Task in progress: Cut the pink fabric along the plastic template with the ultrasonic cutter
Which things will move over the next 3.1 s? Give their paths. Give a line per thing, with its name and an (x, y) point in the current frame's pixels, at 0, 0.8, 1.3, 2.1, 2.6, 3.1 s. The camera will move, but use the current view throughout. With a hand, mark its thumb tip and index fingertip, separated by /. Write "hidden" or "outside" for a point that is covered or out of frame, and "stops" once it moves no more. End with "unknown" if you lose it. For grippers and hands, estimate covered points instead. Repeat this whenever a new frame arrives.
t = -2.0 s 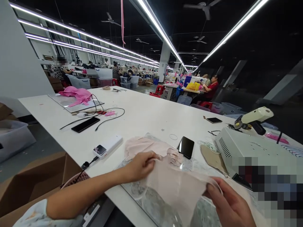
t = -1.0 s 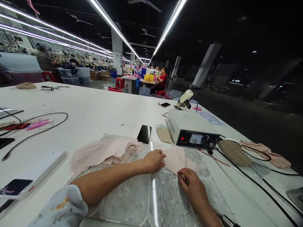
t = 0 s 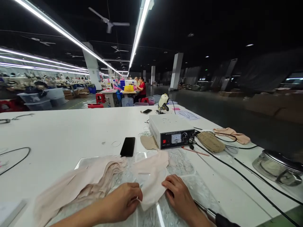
pale pink fabric panel: (151, 178) (143, 217) (143, 217) (143, 217) (143, 217) (153, 214)
folded pale pink fabric piece: (168, 165) (155, 164) (151, 160) (156, 157) (153, 168) (155, 165)
left hand: (133, 203)/(140, 207) (147, 167)/(146, 163) (144, 150)/(142, 147) (144, 141)/(142, 139) (139, 165)/(141, 165) (148, 224)/(155, 218)
right hand: (171, 188)/(162, 187) (167, 169)/(162, 162) (162, 153)/(163, 149) (171, 147)/(172, 143) (165, 169)/(164, 165) (187, 213)/(179, 203)

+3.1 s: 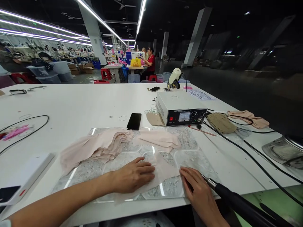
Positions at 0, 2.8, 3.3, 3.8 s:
pale pink fabric panel: (154, 175) (142, 197) stops
black-handled ultrasonic cutter: (234, 201) (239, 184) hidden hidden
left hand: (150, 180)/(156, 178) (170, 181)/(181, 178) stops
right hand: (184, 177)/(178, 170) (266, 193)/(251, 176) unknown

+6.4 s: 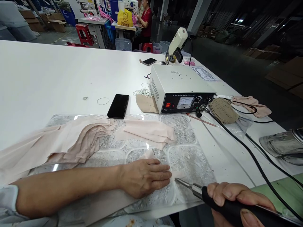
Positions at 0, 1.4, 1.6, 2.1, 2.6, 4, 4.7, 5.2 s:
pale pink fabric panel: (124, 197) (124, 197) (124, 197) (124, 197) (124, 197) (124, 197) (121, 204) (150, 194)
black-handled ultrasonic cutter: (232, 207) (244, 200) (242, 203) (232, 212) (230, 213) (218, 226) (233, 218) outside
left hand: (160, 189)/(169, 183) (161, 186)/(176, 177) (161, 186)/(176, 177) (161, 186)/(176, 181) (161, 187)/(175, 183) (161, 186)/(175, 179) (158, 196)/(165, 179) (152, 202)/(159, 185)
right hand: (246, 203)/(244, 203) (247, 194)/(247, 188) (252, 201)/(253, 197) (243, 211)/(240, 204) (239, 210)/(238, 208) (225, 223)/(227, 218) (237, 212)/(239, 207) outside

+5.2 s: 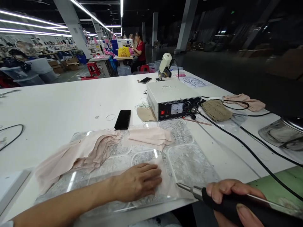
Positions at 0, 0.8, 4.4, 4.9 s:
pale pink fabric panel: (154, 186) (148, 191) stops
black-handled ultrasonic cutter: (232, 204) (209, 172) hidden (192, 168)
left hand: (157, 194)/(162, 181) (153, 194)/(160, 185) (156, 181)/(164, 174) (156, 180)/(163, 174)
right hand: (239, 199)/(237, 194) (207, 166)/(206, 161) unknown

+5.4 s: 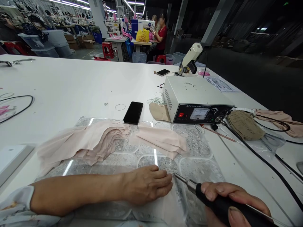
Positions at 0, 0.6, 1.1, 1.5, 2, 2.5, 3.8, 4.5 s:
black-handled ultrasonic cutter: (224, 204) (239, 212) (240, 210) (240, 210) (241, 220) outside outside outside
left hand: (163, 193)/(171, 187) (162, 191)/(172, 186) (161, 193)/(174, 190) (161, 193)/(173, 191) (160, 194)/(173, 191) (160, 193)/(173, 191) (158, 191)/(171, 195) (156, 190)/(171, 195)
right hand: (229, 199)/(232, 199) (232, 202)/(238, 200) (228, 197)/(233, 196) (232, 199)/(237, 198) (239, 212)/(241, 211) (241, 217)/(245, 217) outside (242, 225)/outside

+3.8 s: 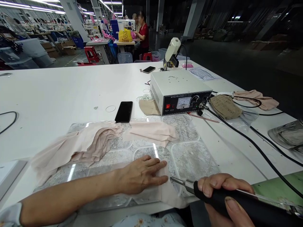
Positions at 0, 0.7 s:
black-handled ultrasonic cutter: (226, 200) (223, 191)
right hand: (229, 193)/(229, 191) (215, 183)/(218, 184)

